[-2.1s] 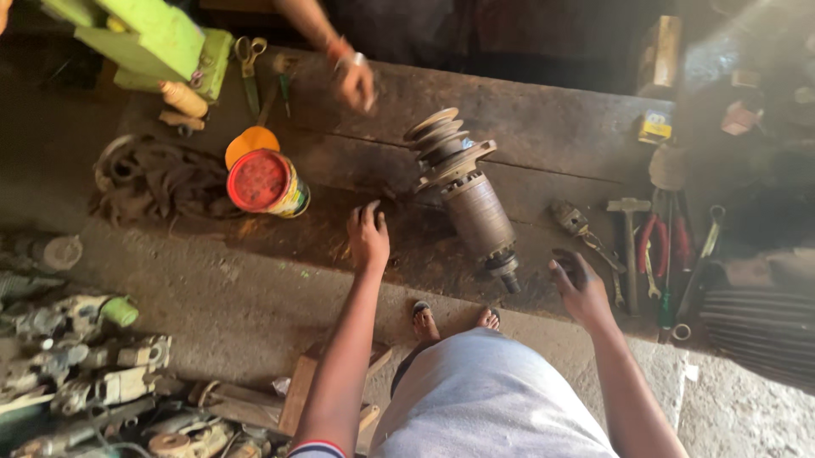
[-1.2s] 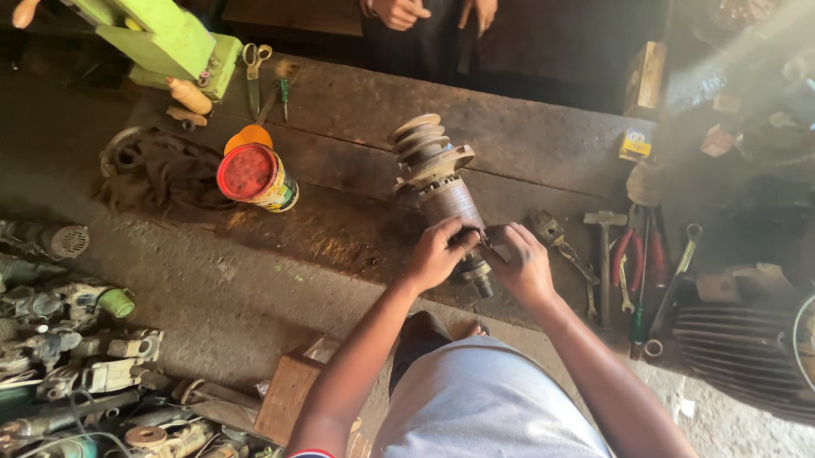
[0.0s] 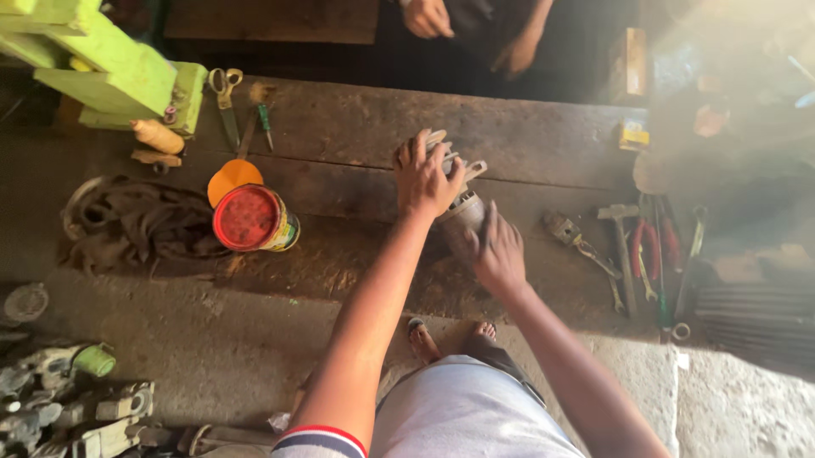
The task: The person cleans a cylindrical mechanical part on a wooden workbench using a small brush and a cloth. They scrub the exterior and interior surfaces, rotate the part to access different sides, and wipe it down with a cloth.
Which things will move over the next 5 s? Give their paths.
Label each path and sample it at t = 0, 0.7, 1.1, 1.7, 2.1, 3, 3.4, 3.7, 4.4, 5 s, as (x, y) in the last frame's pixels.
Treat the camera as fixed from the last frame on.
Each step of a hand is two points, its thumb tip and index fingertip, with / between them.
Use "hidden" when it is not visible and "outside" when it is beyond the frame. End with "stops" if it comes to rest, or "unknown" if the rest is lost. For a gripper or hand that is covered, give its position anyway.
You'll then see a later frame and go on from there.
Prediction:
small dark piece of abrasive cloth: (483, 233) (549, 195) (493, 248) (480, 215) (472, 232) (473, 220) (475, 214) (501, 243) (476, 196) (499, 248)
left hand: (458, 160)/(447, 144) (454, 161)/(444, 149) (455, 161)/(446, 146) (455, 163)/(444, 138) (456, 160)/(448, 138) (456, 160)/(448, 139) (455, 157)/(440, 148) (460, 165)/(457, 157) (470, 163)/(451, 127) (461, 160)/(447, 129)
right hand: (470, 234)/(495, 203) (540, 217)/(540, 199) (478, 250)/(504, 216) (471, 227)/(492, 194) (468, 232)/(494, 199) (465, 222)/(493, 191) (467, 215)/(495, 183) (479, 248)/(507, 212) (466, 211)/(490, 178) (481, 246)/(505, 204)

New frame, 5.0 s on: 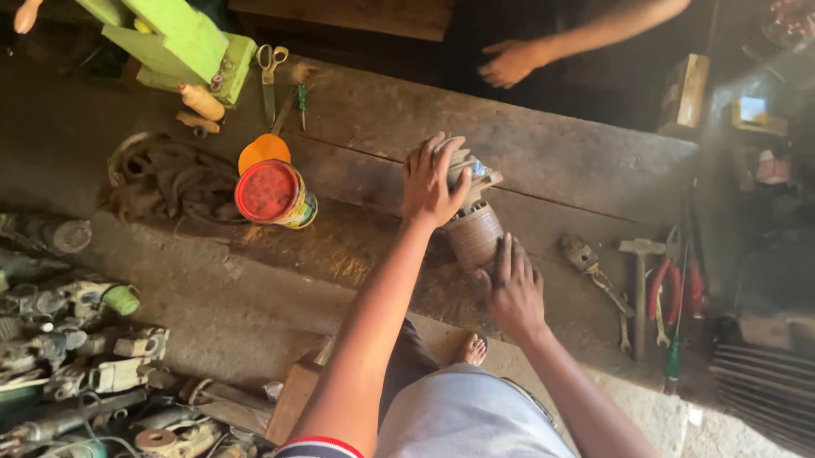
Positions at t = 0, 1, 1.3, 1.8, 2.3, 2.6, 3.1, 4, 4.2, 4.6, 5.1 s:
small dark piece of abrasive cloth: (494, 263) (482, 232) (499, 268) (497, 263) (485, 244) (489, 279) (490, 258) (483, 243) (487, 246) (483, 233) (487, 271)
left hand: (469, 170)/(460, 137) (466, 172)/(457, 141) (466, 168)/(454, 132) (465, 159)/(449, 139) (447, 148)/(441, 146) (476, 165)/(468, 136) (470, 167)/(468, 141) (469, 162)/(465, 136) stops
right hand: (477, 258)/(509, 220) (473, 235)/(503, 208) (482, 259)/(514, 222) (476, 258)/(511, 222) (469, 248)/(505, 219) (470, 266)/(507, 233) (469, 253)/(505, 222) (471, 240)/(503, 217) (472, 247)/(504, 217) (470, 244)/(505, 213) (469, 262)/(502, 226)

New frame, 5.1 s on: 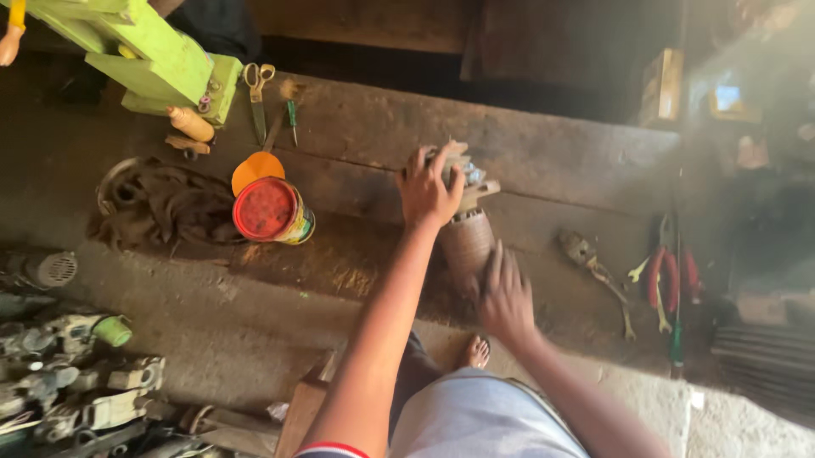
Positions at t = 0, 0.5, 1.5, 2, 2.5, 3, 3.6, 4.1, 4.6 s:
small dark piece of abrasive cloth: (486, 272) (484, 276) (479, 235) (476, 219) (486, 235) (490, 262) (478, 237) (471, 228) (487, 235)
left hand: (457, 166)/(451, 140) (455, 167)/(449, 142) (455, 170)/(447, 145) (453, 170)/(446, 146) (455, 170)/(447, 145) (454, 167)/(447, 141) (455, 171)/(445, 145) (464, 178)/(453, 148) (479, 175)/(473, 148)
right hand: (467, 265)/(497, 226) (462, 260)/(496, 221) (470, 242)/(494, 214) (469, 233)/(496, 207) (470, 247)/(497, 212) (473, 252)/(498, 219) (468, 244)/(498, 217) (456, 230)/(492, 205) (485, 229)/(501, 215)

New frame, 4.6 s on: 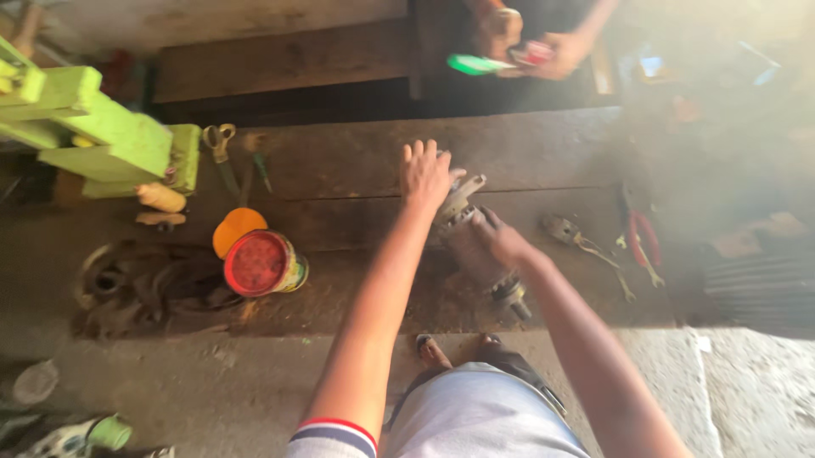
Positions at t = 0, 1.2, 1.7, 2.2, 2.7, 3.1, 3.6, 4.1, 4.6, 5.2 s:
metal motor rotor with pulley: (466, 232) (472, 207) (466, 207) (467, 213) (467, 202) (475, 210) (471, 203) (474, 205) (473, 201) (472, 215)
small dark piece of abrasive cloth: (480, 224) (510, 240) (480, 210) (469, 195) (478, 192) (478, 193) (485, 206) (507, 225) (510, 229) (477, 196)
left hand: (461, 168)/(450, 145) (446, 157)/(435, 143) (444, 159)/(437, 144) (442, 154)/(435, 139) (444, 161)/(432, 148) (441, 159)/(433, 145) (445, 156)/(439, 138) (442, 155)/(427, 144) (441, 155)/(435, 140) (453, 151)/(437, 134)
right hand: (477, 218)/(488, 203) (483, 237)/(505, 196) (473, 215)/(492, 184) (467, 206)/(480, 185) (475, 206)/(484, 177) (477, 206)/(486, 179) (478, 220)/(492, 187) (489, 228)/(501, 186) (493, 231)/(507, 185) (473, 210)/(483, 181)

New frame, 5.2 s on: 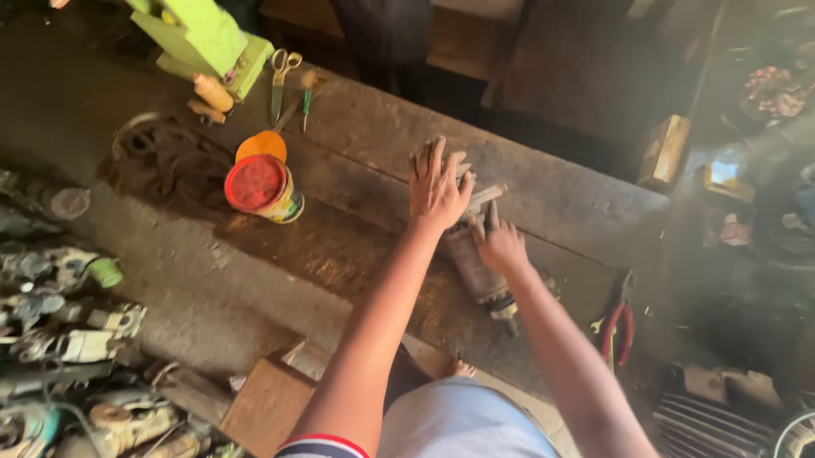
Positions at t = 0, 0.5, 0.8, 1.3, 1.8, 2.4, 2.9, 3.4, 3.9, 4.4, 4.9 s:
small dark piece of abrasive cloth: (484, 223) (478, 214) (488, 256) (479, 233) (483, 211) (494, 265) (488, 272) (488, 241) (472, 223) (487, 216) (487, 226)
left hand: (470, 170)/(462, 148) (471, 171)/(468, 147) (480, 167)/(471, 169) (485, 172)/(476, 171) (481, 167)/(477, 162) (474, 156)/(464, 140) (465, 160)/(451, 145) (474, 167)/(474, 142) (471, 165)/(460, 143) (471, 163)/(463, 130) (475, 164)/(475, 134)
right hand: (473, 234)/(499, 210) (466, 225)/(496, 199) (472, 252)/(504, 225) (473, 237)/(498, 219) (472, 232)/(501, 208) (479, 257)/(509, 224) (468, 264)/(503, 231) (476, 246)/(506, 218) (463, 234)/(498, 209) (474, 227)/(503, 207) (468, 232)/(507, 201)

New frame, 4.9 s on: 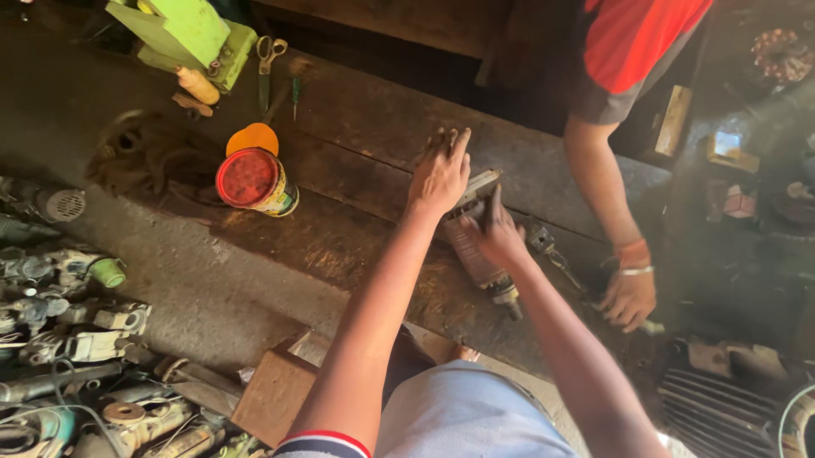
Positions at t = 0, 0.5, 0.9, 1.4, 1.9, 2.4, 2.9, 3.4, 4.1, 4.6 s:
small dark piece of abrasive cloth: (481, 218) (478, 236) (471, 212) (482, 222) (486, 247) (488, 268) (484, 272) (483, 265) (482, 243) (495, 259)
left hand: (466, 155)/(464, 125) (460, 153)/(453, 140) (466, 160)/(448, 130) (464, 155)/(458, 137) (454, 155)/(433, 142) (462, 154)/(447, 132) (461, 155)/(458, 135) (461, 155)/(451, 154) (460, 146)/(442, 139) (464, 165)/(447, 142)
right hand: (463, 224)/(500, 192) (465, 241)/(496, 207) (458, 219)/(487, 191) (468, 223)/(498, 192) (470, 249)/(499, 210) (475, 262)/(505, 229) (467, 270)/(500, 234) (466, 269)/(498, 235) (467, 240)/(496, 209) (479, 258)/(514, 223)

